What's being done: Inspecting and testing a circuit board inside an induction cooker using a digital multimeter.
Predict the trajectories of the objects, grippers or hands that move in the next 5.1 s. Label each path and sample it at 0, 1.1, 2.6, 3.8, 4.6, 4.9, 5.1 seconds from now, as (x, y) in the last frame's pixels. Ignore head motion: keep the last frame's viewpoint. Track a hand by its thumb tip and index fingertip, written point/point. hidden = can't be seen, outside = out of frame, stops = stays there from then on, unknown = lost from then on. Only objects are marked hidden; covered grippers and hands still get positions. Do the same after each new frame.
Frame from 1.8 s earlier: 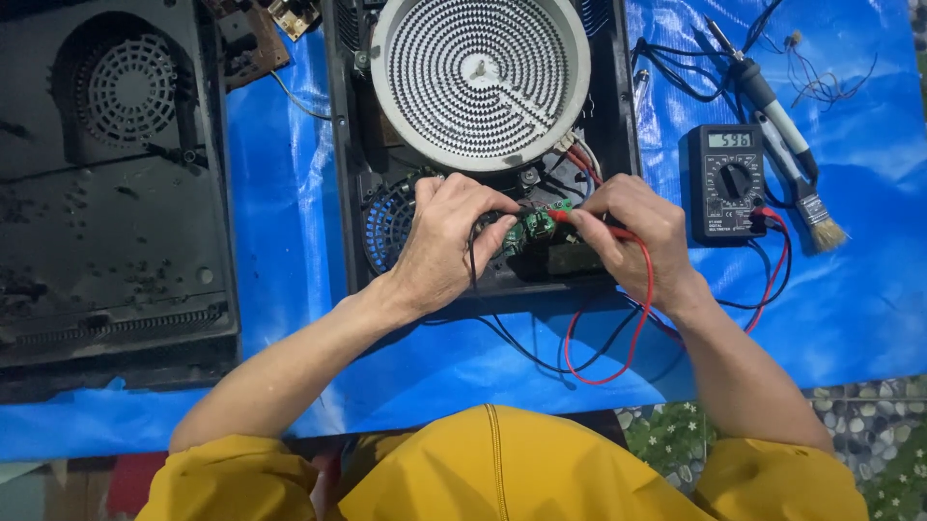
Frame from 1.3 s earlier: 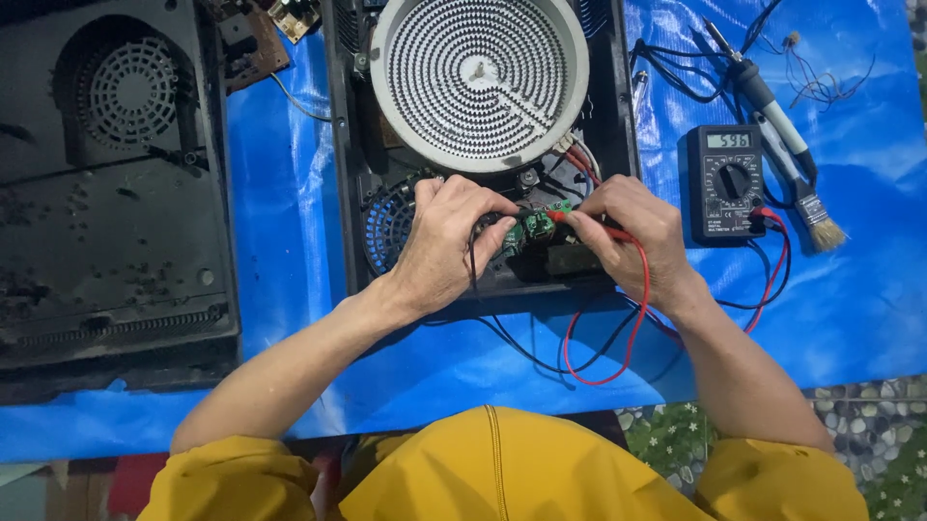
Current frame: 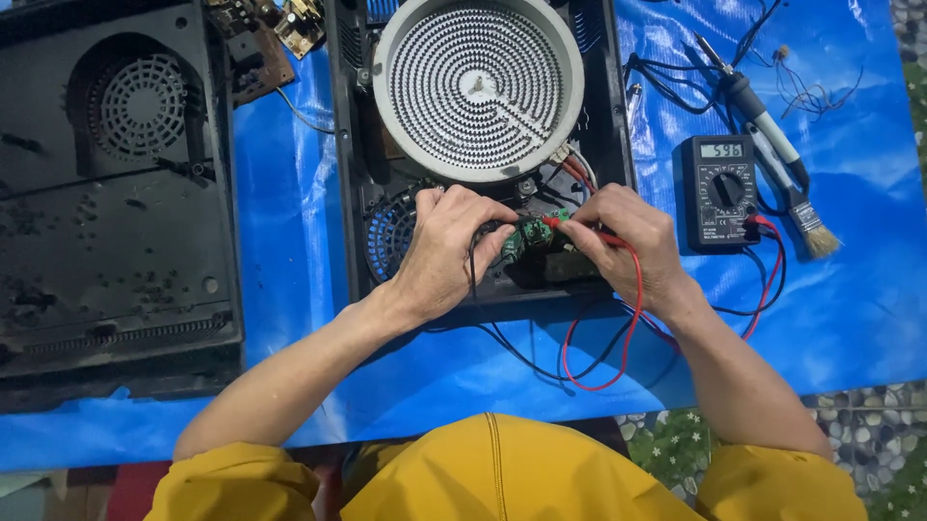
right hand: (560, 221)/(571, 229) (563, 219)/(573, 231) (574, 209)/(585, 224) (576, 204)/(587, 224) (584, 203)/(593, 223) (600, 199)/(603, 223) (595, 200)/(601, 221)

